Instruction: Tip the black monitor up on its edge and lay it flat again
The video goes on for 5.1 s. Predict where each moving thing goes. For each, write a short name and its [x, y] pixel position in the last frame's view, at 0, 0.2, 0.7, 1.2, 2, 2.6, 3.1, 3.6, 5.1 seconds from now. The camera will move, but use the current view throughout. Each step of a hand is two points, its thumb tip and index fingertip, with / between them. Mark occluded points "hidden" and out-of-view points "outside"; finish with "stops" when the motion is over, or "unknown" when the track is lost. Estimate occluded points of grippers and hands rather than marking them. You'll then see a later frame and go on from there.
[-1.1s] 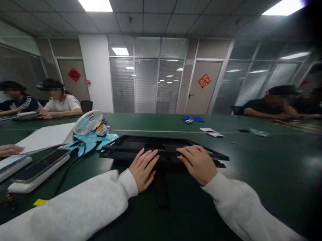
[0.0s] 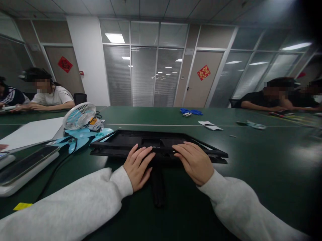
black monitor: [158, 145] [157, 148] [157, 149] [157, 149] [157, 152] [155, 154] [155, 153] [155, 151] [154, 150]
left hand: [149, 168]/[155, 154] [148, 170]/[154, 156] [147, 170]/[153, 157] [148, 171]/[154, 159] [147, 166]/[150, 151] [145, 168]/[146, 154] stops
right hand: [177, 154]/[173, 147] [175, 156]/[171, 149] [175, 157]/[171, 150] [175, 158]/[171, 151] [174, 161]/[171, 154] [172, 164]/[170, 157] [172, 164]/[170, 156] [169, 165]/[164, 152] [170, 163]/[175, 148]

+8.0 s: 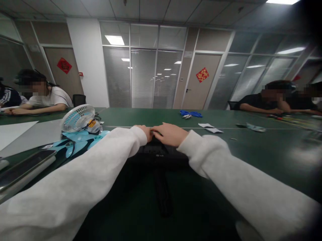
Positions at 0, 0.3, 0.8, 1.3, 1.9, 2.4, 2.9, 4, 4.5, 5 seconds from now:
black monitor: [160, 149] [161, 153] [161, 157] [160, 154] [161, 157] [173, 147] [212, 141] [227, 144] [227, 144] [224, 144]
left hand: [155, 134]/[151, 132] [155, 175]/[157, 157] [147, 184]/[158, 162] [146, 186]/[157, 160] [148, 185]/[160, 163] [148, 189]/[156, 173] [149, 189]/[153, 175] [148, 190]/[152, 176] stops
right hand: [155, 134]/[151, 134] [165, 176]/[155, 158] [169, 178]/[157, 162] [169, 174]/[157, 160] [174, 176]/[171, 158] [181, 162]/[183, 150] [203, 149]/[212, 147] [236, 145]/[246, 151] [238, 147]/[249, 156] unknown

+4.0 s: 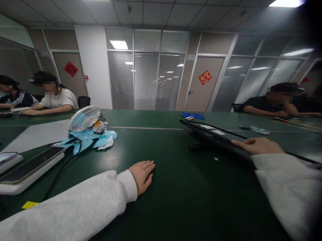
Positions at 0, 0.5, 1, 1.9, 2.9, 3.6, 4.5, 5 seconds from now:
black monitor: [225, 141] [225, 140] [222, 140] [217, 141] [161, 149] [164, 151] stops
left hand: [152, 176]/[156, 166] [152, 176]/[156, 166] [152, 177]/[156, 167] [153, 178]/[157, 167] [165, 213]/[175, 178] [163, 190]/[173, 173] [159, 178]/[165, 157] [157, 178]/[164, 157]

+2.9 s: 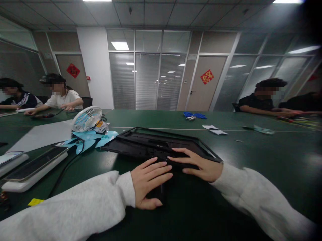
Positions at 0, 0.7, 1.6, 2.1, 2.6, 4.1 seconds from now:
left hand: [163, 206]/[173, 175] [161, 187]/[171, 170] [158, 176]/[163, 155] [156, 176]/[162, 156] [157, 176]/[162, 156] [160, 177]/[164, 159]
right hand: [183, 171]/[171, 159] [182, 152]/[179, 149] [181, 156]/[188, 155] [182, 157]/[189, 155] [183, 156]/[188, 153] [182, 161]/[184, 157]

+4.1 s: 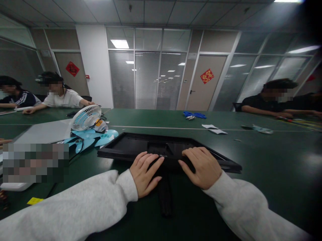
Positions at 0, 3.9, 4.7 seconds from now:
left hand: [158, 177]/[163, 159] [156, 139]/[156, 134] [155, 138]/[155, 134]
right hand: [181, 161]/[183, 157] [158, 140]/[159, 137] [158, 137]/[158, 134]

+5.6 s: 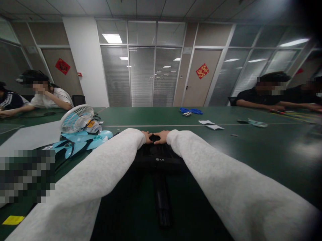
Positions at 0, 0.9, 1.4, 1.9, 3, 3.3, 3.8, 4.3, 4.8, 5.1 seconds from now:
black monitor: [158, 151] [157, 154] [157, 164] [165, 160] [239, 151] [238, 149] [239, 147] [239, 148] [239, 149] [241, 150]
left hand: [151, 142]/[151, 137] [153, 141]/[150, 139] [144, 209]/[160, 181] [144, 217]/[164, 192] [142, 223]/[152, 196] [141, 223]/[150, 196] [144, 217]/[153, 192] [144, 215]/[153, 190] [144, 219]/[153, 194] unknown
right hand: [155, 142]/[155, 138] [157, 150]/[153, 139] [166, 187]/[160, 167] [172, 176]/[170, 164] [231, 147]/[242, 151] [236, 147]/[247, 155] [241, 142]/[252, 150] unknown

